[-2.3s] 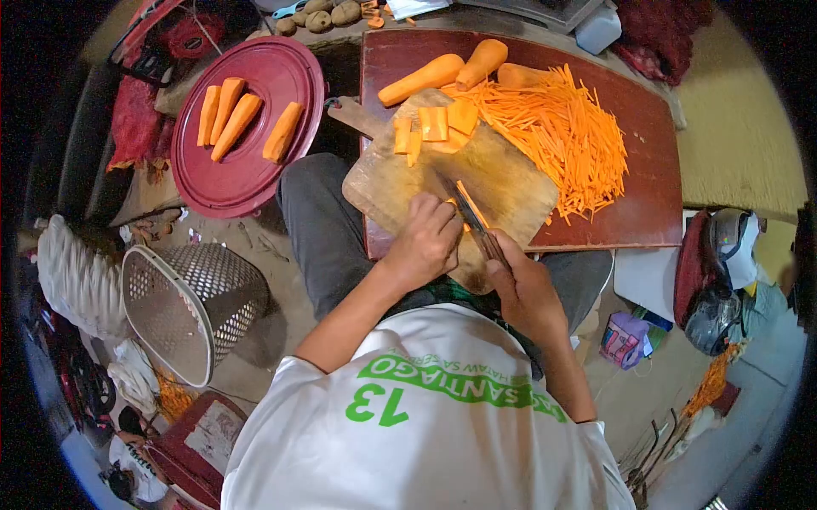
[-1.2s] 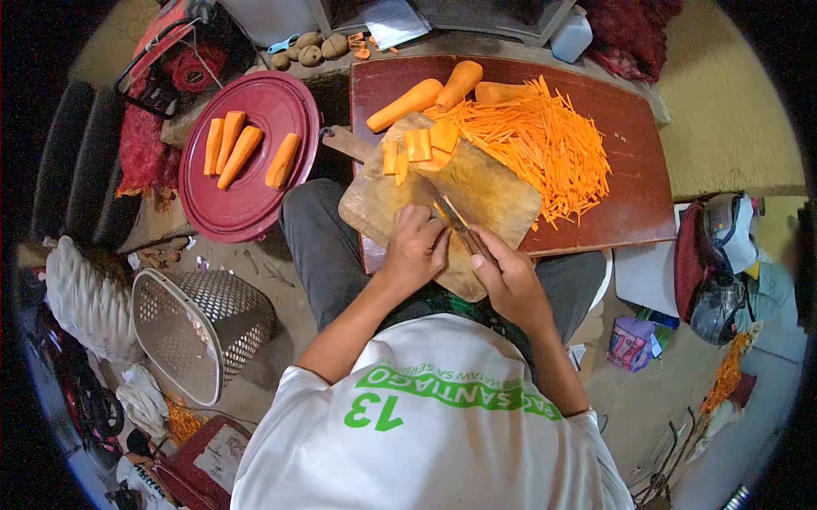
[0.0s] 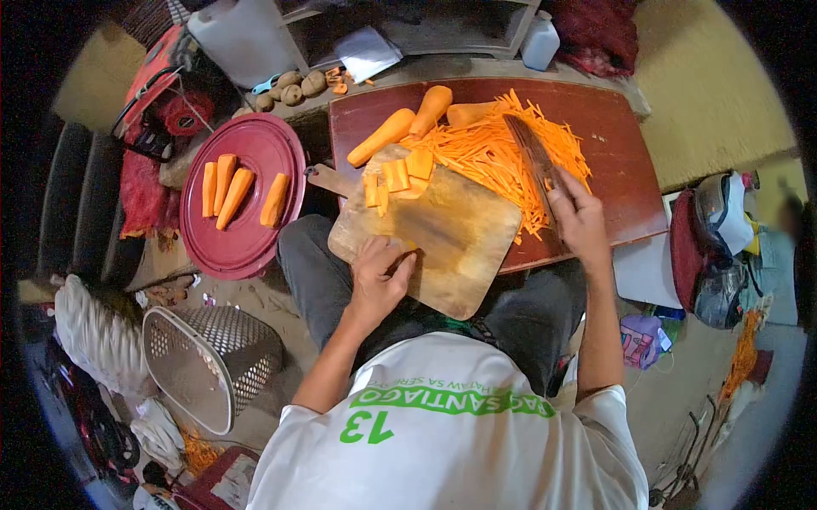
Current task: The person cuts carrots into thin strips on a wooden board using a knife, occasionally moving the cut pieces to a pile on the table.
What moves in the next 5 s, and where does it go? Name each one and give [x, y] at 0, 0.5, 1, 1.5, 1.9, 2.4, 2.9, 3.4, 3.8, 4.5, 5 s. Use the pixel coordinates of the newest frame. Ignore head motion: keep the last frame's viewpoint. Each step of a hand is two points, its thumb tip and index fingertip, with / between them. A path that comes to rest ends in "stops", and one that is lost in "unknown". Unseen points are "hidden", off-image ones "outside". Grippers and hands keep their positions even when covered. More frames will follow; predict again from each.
kitchen knife: [536, 159] [496, 204] [526, 218] [499, 212] [470, 248] [472, 246] [467, 246] [469, 256] [458, 248] stops
small flat carrot slice: [370, 190] [370, 190] [370, 190] [370, 190] [370, 188] [388, 207] [442, 246] stops
narrow carrot slice: [382, 199] [382, 199] [382, 199] [382, 199] [382, 199] [397, 207] [399, 200] stops
left hand: [411, 258]/[407, 252] [452, 201]/[447, 192] [526, 186]/[524, 157] [448, 169]/[465, 150] [375, 207]/[374, 173] [402, 229]/[392, 209] [448, 261]/[437, 231] [448, 263]/[446, 245] [441, 268]/[446, 252] stops
right hand: [547, 199]/[547, 177] [512, 245]/[509, 211] [522, 258]/[514, 221] [514, 267]/[513, 225] [489, 286]/[486, 257] [488, 282]/[488, 254] [487, 282]/[485, 255] [482, 291]/[482, 263] [471, 284]/[474, 256] [476, 286]/[473, 268] [471, 286]/[470, 267]

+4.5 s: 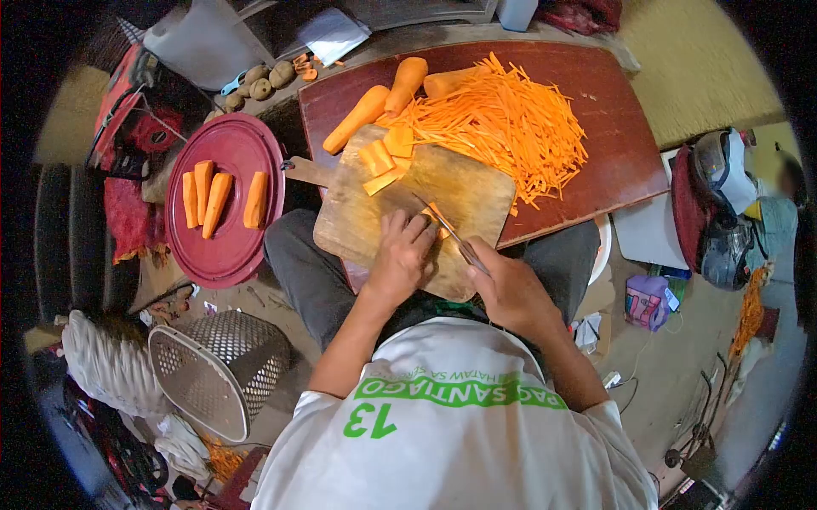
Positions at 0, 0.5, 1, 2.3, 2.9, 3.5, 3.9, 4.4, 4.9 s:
kitchen knife: [452, 233] [451, 235] [441, 224] [441, 221] [448, 243] [500, 160] [467, 224] [475, 218] [471, 233]
stack of carrot slices: [377, 158] [377, 158] [377, 158] [377, 158] [377, 158] [377, 158] [380, 159] [412, 195] [441, 214]
left hand: [428, 256]/[435, 229] [430, 250]/[436, 229] [430, 250]/[434, 231] [431, 234]/[428, 225] [399, 216]/[395, 210] [384, 200]/[378, 185] [387, 180]/[377, 157] [418, 219]/[412, 187] [451, 237]/[444, 220]
right hand: [472, 269]/[467, 249] [467, 269]/[464, 248] [457, 262]/[455, 239] [467, 255]/[459, 230] [477, 278]/[474, 253] [521, 201]/[518, 175] [486, 256]/[482, 229] [498, 251]/[497, 227] [489, 271]/[486, 240]

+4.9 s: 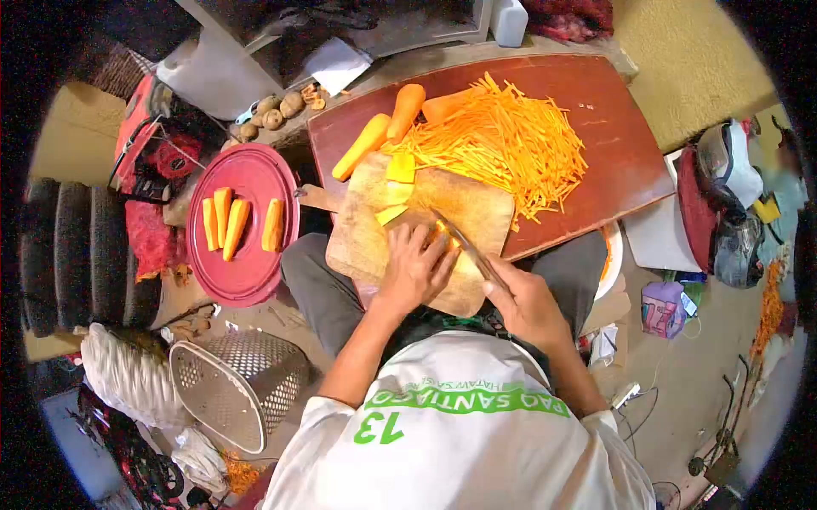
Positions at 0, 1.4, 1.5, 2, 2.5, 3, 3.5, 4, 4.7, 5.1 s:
kitchen knife: [470, 250] [466, 257] [465, 257] [449, 245] [443, 236] [446, 239] [439, 235] [440, 236] [459, 264] [459, 262]
left hand: [453, 255]/[445, 239] [437, 266]/[446, 238] stops
right hand: [488, 286]/[485, 256] [479, 294]/[480, 269] [476, 293]/[478, 270] [462, 281]/[466, 260] [460, 270]/[461, 249] [463, 270]/[461, 249] [456, 272]/[457, 249] [456, 270]/[455, 247] [476, 302]/[476, 282] [474, 296]/[473, 273]

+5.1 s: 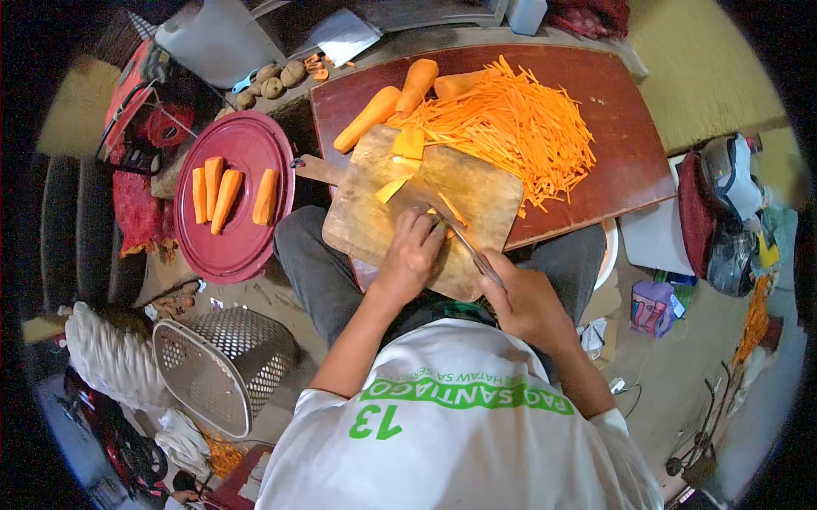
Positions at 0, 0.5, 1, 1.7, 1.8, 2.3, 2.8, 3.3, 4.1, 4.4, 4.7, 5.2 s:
kitchen knife: [467, 245] [466, 251] [464, 247] [447, 225] [457, 239] [454, 241] [455, 238] [453, 231] [435, 222] [458, 227] [459, 244] [482, 191]
stack of carrot slices: [444, 218] [445, 216] [444, 217] [442, 215] [443, 215] [441, 216] [442, 214] [442, 213] [441, 212] [446, 219] [448, 213] [474, 175]
left hand: [440, 247]/[443, 227] [440, 246]/[443, 229] [440, 246]/[442, 227] [437, 250]/[441, 234] [437, 249]/[441, 234] [438, 251]/[440, 237] [437, 251]/[440, 237] [433, 254]/[436, 230] [433, 247]/[433, 231] [432, 231]/[428, 220] [424, 232]/[421, 224] [428, 235]/[426, 227]
right hand: [482, 281]/[481, 257] [483, 286]/[480, 268] [480, 283]/[483, 264] [464, 258]/[462, 237] [478, 276]/[476, 255] [474, 275]/[474, 256] [476, 270]/[473, 251] [475, 261]/[473, 238] [453, 252]/[450, 228] [477, 256]/[475, 234] [473, 277]/[473, 249] [503, 220]/[500, 197]

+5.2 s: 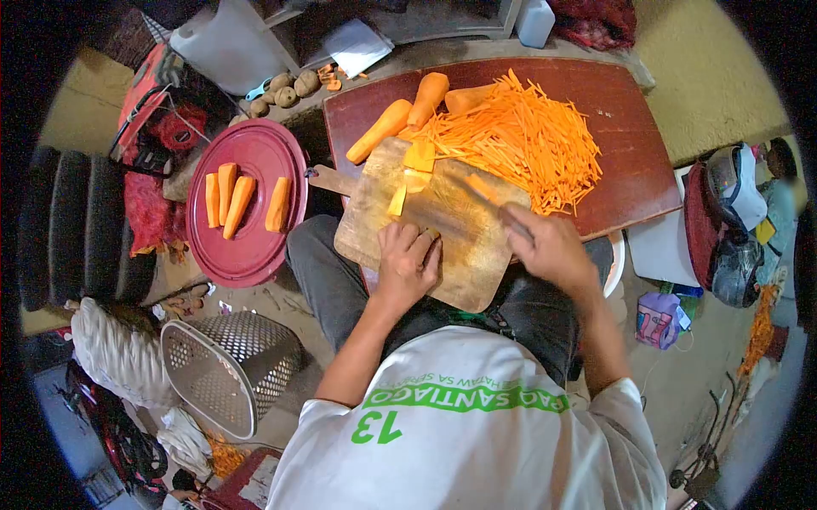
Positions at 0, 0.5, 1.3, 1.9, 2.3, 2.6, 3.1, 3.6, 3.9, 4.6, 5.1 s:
kitchen knife: [490, 204] [532, 135] [542, 154] [540, 198] [538, 194] [532, 196] [508, 226] [506, 212] [500, 208] [493, 236] [497, 217]
left hand: [437, 247]/[435, 239] [438, 246]/[438, 236] [499, 186]/[507, 161] [516, 155]/[515, 116] [526, 162]/[516, 121] [512, 150]/[508, 123] [396, 200]/[384, 178] [407, 216]/[398, 191] [449, 226]/[445, 211] [406, 222]/[398, 196] [406, 214]/[404, 189]
right hand: [510, 233]/[508, 211] [545, 161]/[547, 136] [554, 186]/[552, 159] [540, 231]/[531, 203] [531, 240]/[531, 197] [533, 232]/[523, 202] [523, 262]/[525, 232] [513, 240]/[513, 218] [516, 240]/[513, 219] [518, 259]/[512, 242] [512, 244]/[508, 222]

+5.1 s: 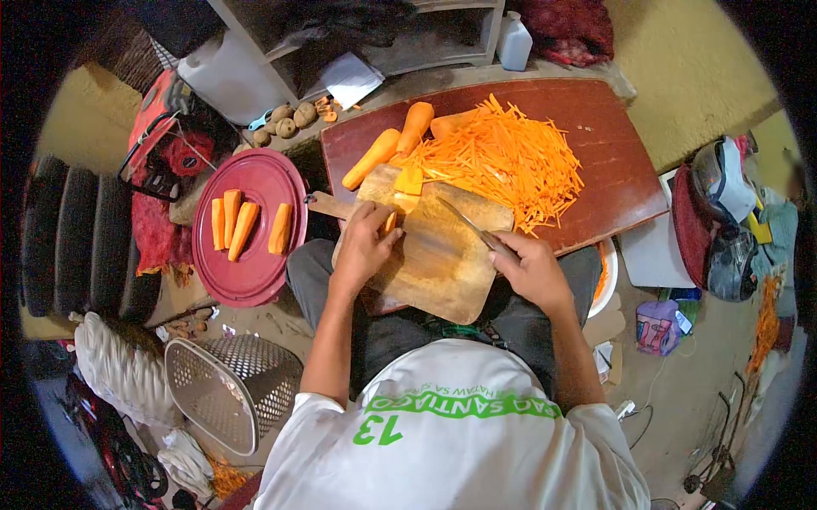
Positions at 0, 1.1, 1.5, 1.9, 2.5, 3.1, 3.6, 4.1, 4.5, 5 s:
kitchen knife: [479, 231] [485, 226] [484, 226] [490, 229] [474, 280] [455, 260] [447, 258] [447, 260] [441, 254] [441, 254]
wide carrot slice: [408, 180] [424, 180] [437, 242] [445, 249] [452, 256] [452, 255] [449, 255] [447, 254] stops
left hand: [397, 234]/[394, 211] [432, 192]/[421, 180] [441, 251]/[437, 227] [446, 261]/[442, 235] [455, 278]/[451, 261] [444, 282]/[450, 262] stops
right hand: [495, 255]/[490, 235] [495, 253]/[495, 241] [493, 253]/[494, 238] [498, 254]/[498, 240] [491, 319]/[490, 285] [473, 290]/[473, 266] [470, 293]/[468, 270] [468, 291]/[466, 268] [457, 278]/[453, 254] [460, 279]/[456, 257]

